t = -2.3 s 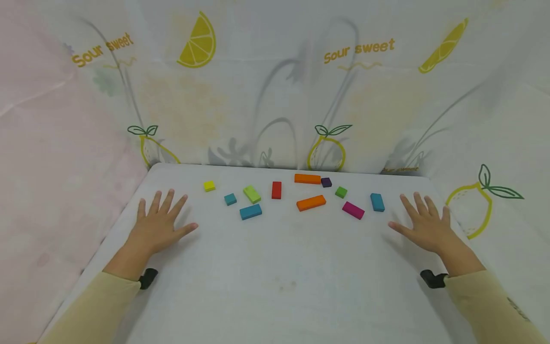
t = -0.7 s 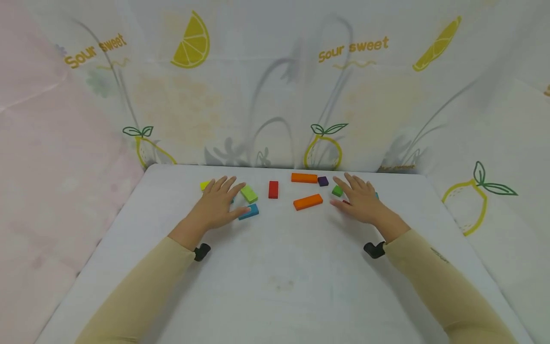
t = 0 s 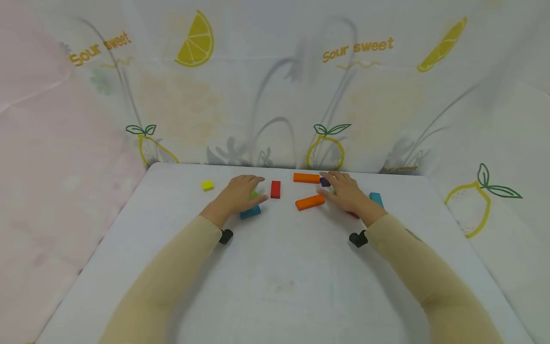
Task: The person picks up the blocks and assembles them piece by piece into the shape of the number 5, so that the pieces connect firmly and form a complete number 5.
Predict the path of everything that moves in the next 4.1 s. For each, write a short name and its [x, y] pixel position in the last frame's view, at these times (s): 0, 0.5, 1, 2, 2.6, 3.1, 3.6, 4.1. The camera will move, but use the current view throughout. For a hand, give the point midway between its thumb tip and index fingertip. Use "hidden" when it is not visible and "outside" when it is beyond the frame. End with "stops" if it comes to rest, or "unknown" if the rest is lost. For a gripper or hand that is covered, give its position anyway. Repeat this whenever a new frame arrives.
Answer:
left hand: [261, 188] [266, 185] [272, 187] [273, 189] [276, 186] stops
right hand: [314, 183] [308, 176] [309, 176] [308, 180] stops

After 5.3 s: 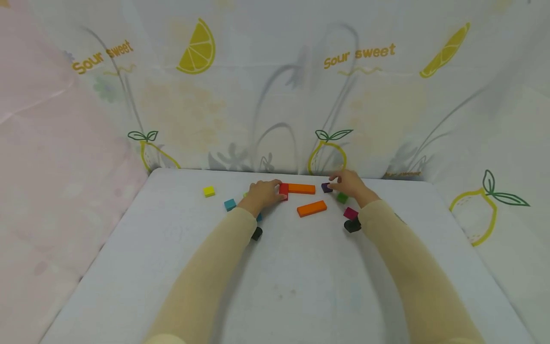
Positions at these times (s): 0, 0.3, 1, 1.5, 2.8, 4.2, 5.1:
left hand: [279, 190] [279, 190] [279, 190] [279, 190] [279, 190] [253, 209] [249, 217]
right hand: [325, 184] [325, 186] [321, 189] [318, 190] [317, 190] [317, 201] [316, 207]

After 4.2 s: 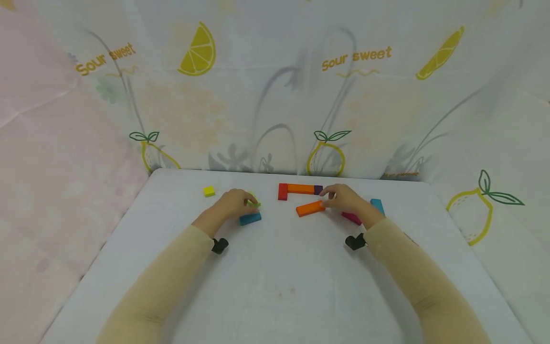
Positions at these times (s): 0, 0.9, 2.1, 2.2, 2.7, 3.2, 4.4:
blue rectangular block: [250, 218] [254, 217] [275, 208] [275, 208] [276, 209] [279, 208] [280, 207]
long orange block: [311, 208] [310, 209] [303, 212] stops
left hand: [252, 208] [248, 217] [270, 208] [271, 208] [270, 212] [274, 211] [276, 208]
right hand: [316, 201] [315, 207] [309, 211] stops

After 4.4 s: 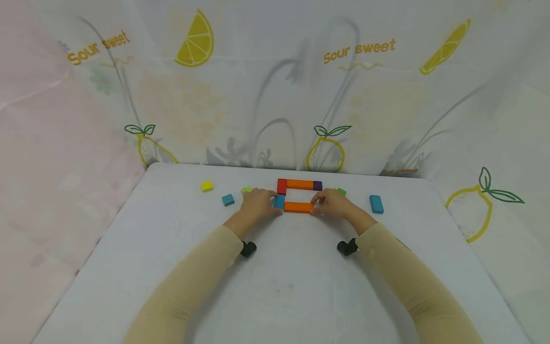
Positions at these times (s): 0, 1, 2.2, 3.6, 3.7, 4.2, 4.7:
right hand: [307, 209] [308, 209] [308, 212] [328, 191] [332, 190] [337, 193] [337, 195]

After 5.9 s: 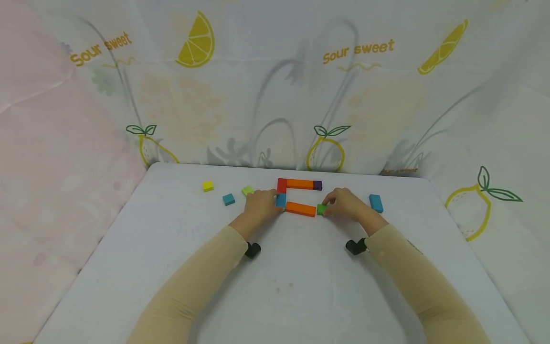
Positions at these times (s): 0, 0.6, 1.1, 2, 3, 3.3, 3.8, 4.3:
magenta rectangular block: hidden hidden hidden hidden [351, 211] [350, 211] [344, 218] [338, 225]
right hand: [318, 210] [318, 213] [317, 213] [319, 210] [349, 210] [349, 212] [341, 218] [336, 226]

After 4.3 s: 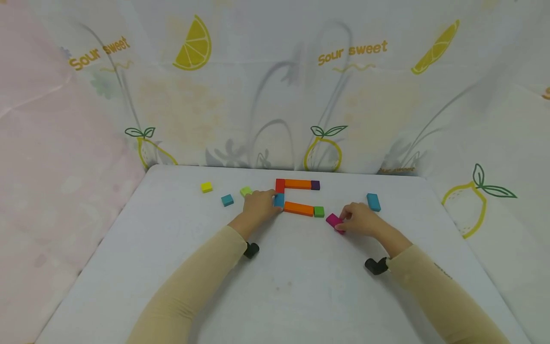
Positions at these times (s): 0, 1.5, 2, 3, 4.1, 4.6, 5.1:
magenta rectangular block: [336, 224] [332, 228] [327, 228] stops
right hand: [334, 225] [327, 229] [322, 231] [318, 229] [319, 227] [325, 218] [348, 204]

